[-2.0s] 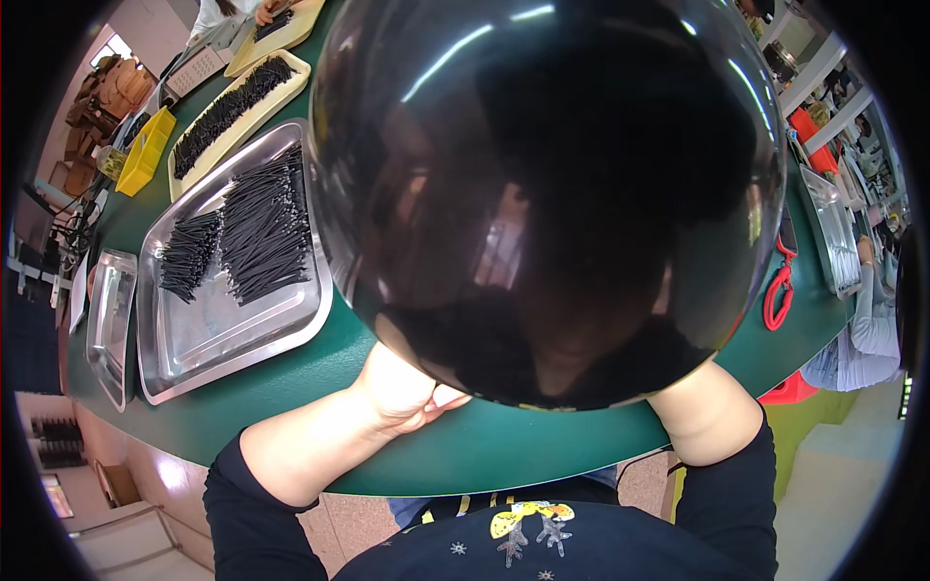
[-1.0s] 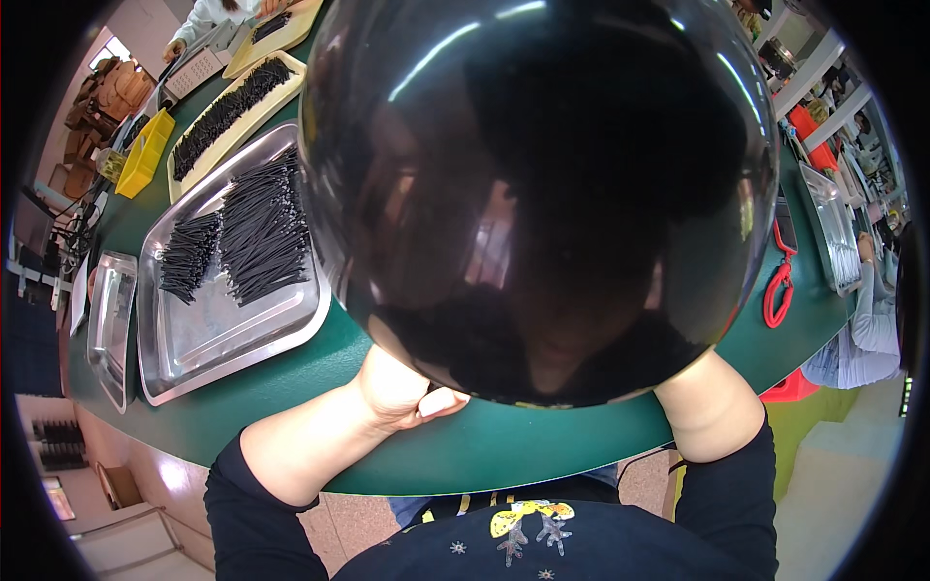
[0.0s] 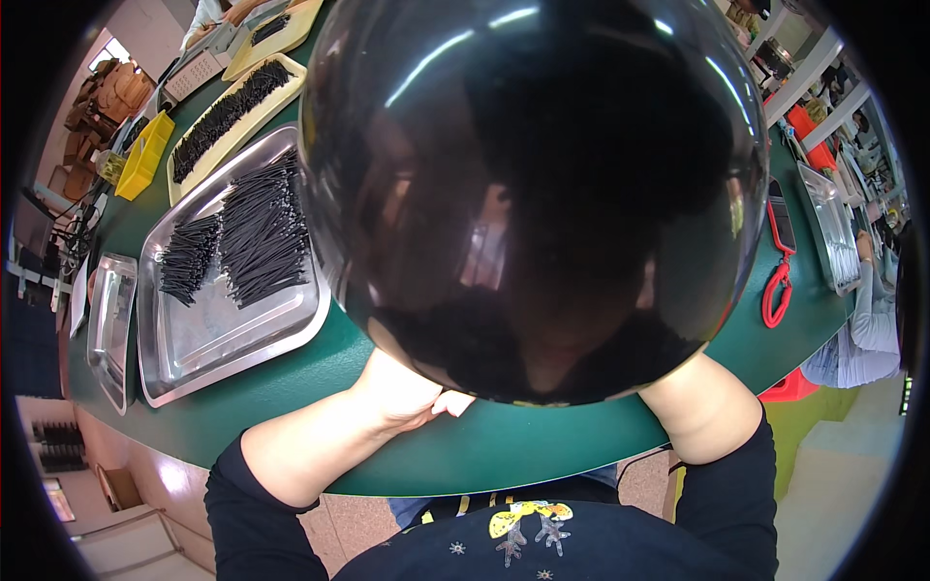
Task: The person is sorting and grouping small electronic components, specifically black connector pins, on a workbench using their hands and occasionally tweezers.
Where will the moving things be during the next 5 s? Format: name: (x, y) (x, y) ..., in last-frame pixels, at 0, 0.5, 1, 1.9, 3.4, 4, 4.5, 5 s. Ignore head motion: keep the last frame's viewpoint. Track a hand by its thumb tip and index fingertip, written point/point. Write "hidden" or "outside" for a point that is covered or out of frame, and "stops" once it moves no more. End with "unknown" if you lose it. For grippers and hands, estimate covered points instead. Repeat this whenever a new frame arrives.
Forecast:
bundle of black connector pins: hidden (470, 386) (489, 384) (474, 342) (487, 397) hidden hidden hidden
left hand: (468, 349)/(498, 344) (486, 346)/(500, 352) (520, 379)/(526, 382) (528, 357)/(520, 392) (516, 338)/(525, 365) (514, 323)/(511, 361) (512, 321)/(518, 356) (517, 324)/(541, 352)
right hand: (563, 305)/(548, 256) (532, 316)/(527, 311) (531, 237)/(525, 219) (534, 275)/(537, 217) (590, 359)/(553, 237) (575, 307)/(566, 226) (588, 319)/(578, 213) (588, 341)/(554, 246)

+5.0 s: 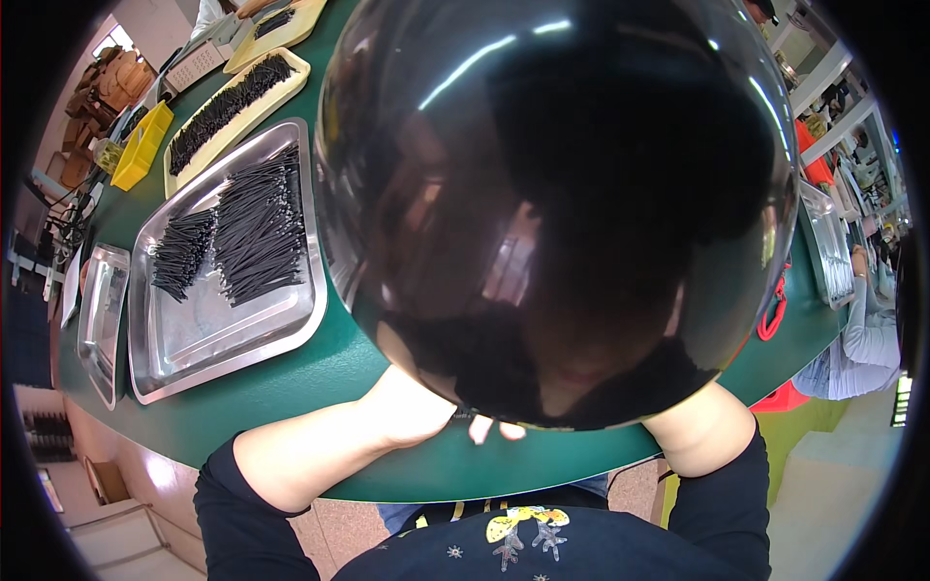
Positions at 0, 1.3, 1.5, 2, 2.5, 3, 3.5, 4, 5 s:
left hand: (505, 333)/(529, 362) (493, 333)/(508, 354) (495, 337)/(513, 353) (502, 338)/(509, 357) (503, 345)/(509, 364) (494, 353)/(496, 375) (499, 335)/(497, 358) (492, 334)/(489, 362) (491, 334)/(500, 351)
right hand: (578, 352)/(545, 254) (568, 328)/(569, 233) (572, 356)/(558, 249) (567, 326)/(575, 249) (531, 353)/(520, 327) (523, 341)/(517, 300) (577, 356)/(570, 249) (541, 362)/(528, 275) (551, 332)/(566, 222)

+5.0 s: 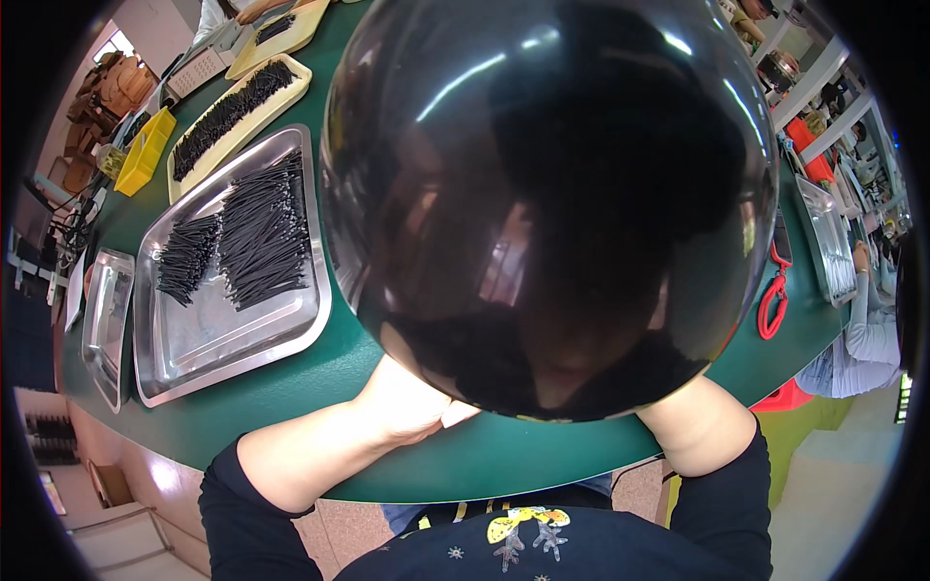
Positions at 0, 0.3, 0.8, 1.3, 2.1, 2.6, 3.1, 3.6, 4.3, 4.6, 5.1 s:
left hand: (494, 337)/(503, 353) (485, 360)/(508, 341) (498, 386)/(502, 399) (487, 339)/(502, 374) (498, 331)/(503, 350) (483, 317)/(497, 340) (486, 326)/(499, 347) (512, 372)/(517, 406) (467, 387)/(484, 390) (474, 390)/(488, 380) (477, 393)/(490, 328)
right hand: (554, 335)/(567, 224) (545, 343)/(526, 266) (532, 332)/(522, 254) (547, 315)/(546, 225) (546, 345)/(555, 217) (530, 314)/(528, 276) (549, 319)/(551, 308) (565, 340)/(529, 286) (565, 327)/(541, 282) (540, 347)/(521, 251) (556, 325)/(554, 292)

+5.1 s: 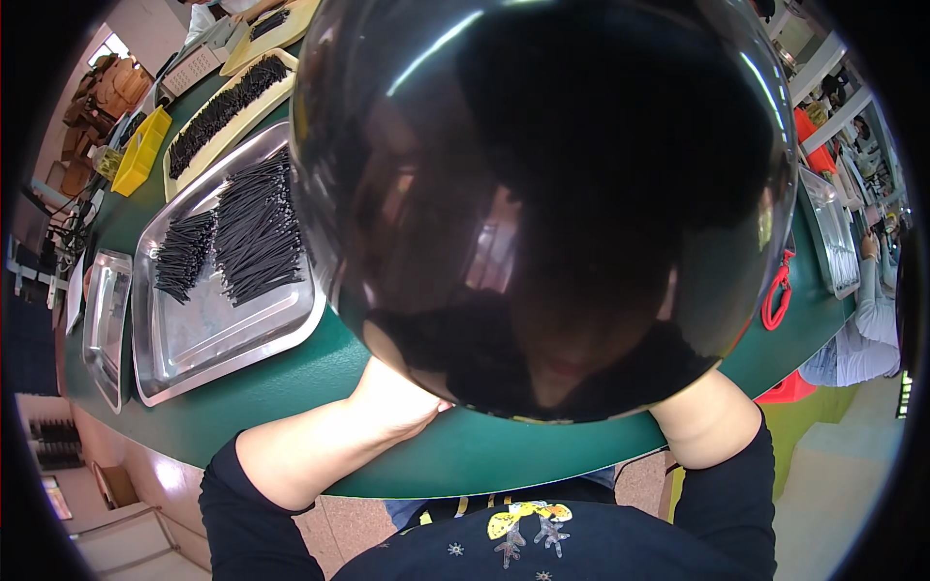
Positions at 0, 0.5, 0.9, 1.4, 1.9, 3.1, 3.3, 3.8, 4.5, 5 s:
bundle of black connector pins: hidden hidden hidden hidden (476, 336) (457, 399) (461, 392) hidden hidden hidden
left hand: (474, 381)/(486, 315) (492, 371)/(498, 324) (486, 368)/(495, 334) (479, 353)/(469, 374) (465, 319)/(456, 326) (470, 341)/(507, 351) (460, 342)/(493, 344) (499, 360)/(519, 375) (530, 425)/(521, 408) (526, 415)/(516, 401)
right hand: (553, 311)/(550, 278) (546, 319)/(539, 283) (532, 323)/(543, 283) (535, 317)/(549, 174) (537, 307)/(539, 168) (526, 282)/(537, 193) (553, 279)/(549, 196) (525, 259)/(510, 215) (582, 166)/(595, 149) (592, 211)/(589, 183)

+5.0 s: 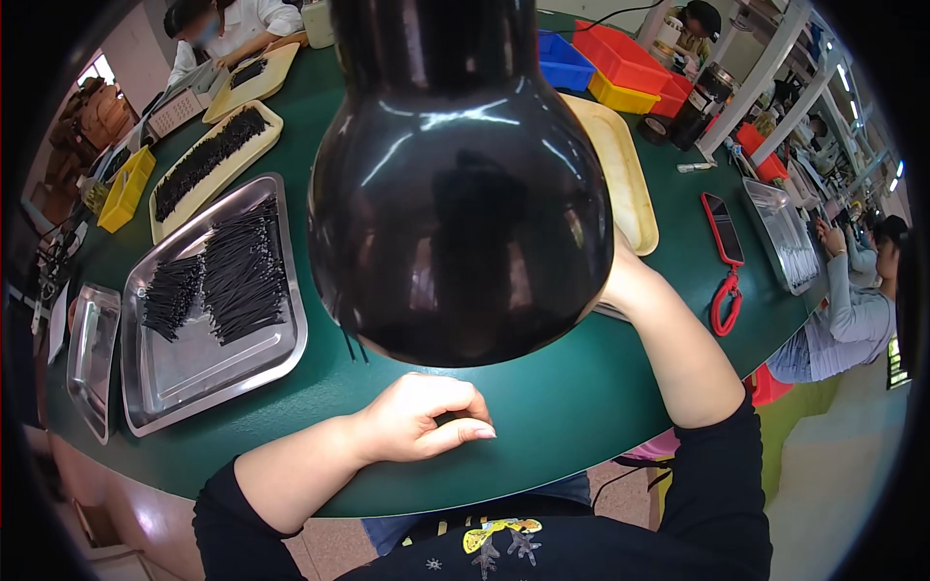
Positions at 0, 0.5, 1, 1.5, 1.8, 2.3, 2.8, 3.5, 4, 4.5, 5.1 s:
bundle of black connector pins: hidden hidden hidden (253, 278) (252, 266) (224, 251) (340, 319) (456, 358) stops
left hand: (490, 435)/(481, 424) (483, 432)/(478, 428) (451, 411)/(452, 376) (248, 305)/(246, 261) (238, 296)/(240, 260) (223, 274)/(214, 242) (403, 322)/(397, 317) (492, 360)/(489, 348) (454, 301)/(499, 287) (454, 304)/(473, 264) (459, 305)/(492, 298)
right hand: (541, 252)/(538, 226) (534, 153)/(533, 143) (516, 263)/(487, 226) (476, 352)/(448, 335) (475, 353)/(453, 343) (480, 354)/(455, 345) (504, 299)/(479, 274) (468, 410)/(441, 306) (448, 399)/(457, 404) (441, 384)/(448, 394) (441, 380)/(440, 402)

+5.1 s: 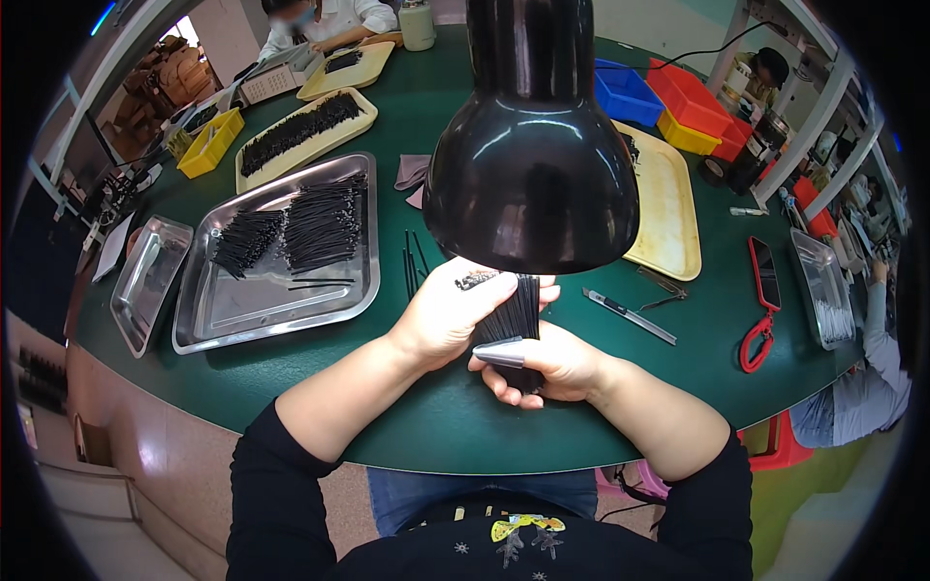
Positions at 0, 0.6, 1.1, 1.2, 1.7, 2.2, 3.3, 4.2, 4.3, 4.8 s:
bundle of black connector pins: (507, 322) (497, 329) (506, 328) (503, 319) (439, 285) (491, 350) (466, 383) (469, 380) stops
left hand: (516, 278)/(544, 282) (524, 287)/(542, 278) (523, 279)/(543, 284) (509, 282)/(539, 276) (489, 284)/(487, 300) (527, 365)/(524, 354) (498, 349)/(503, 338) (492, 350)/(484, 303) (492, 346)/(484, 305) (508, 356)/(510, 342)
right hand: (488, 345)/(481, 369) (474, 366)/(483, 374) (480, 359)/(491, 381) (487, 354)/(496, 372) (537, 317)/(521, 323) (570, 269)/(552, 271) (556, 312)/(559, 307) (557, 298)/(554, 289) (563, 298)/(559, 289) (575, 307)/(564, 270)

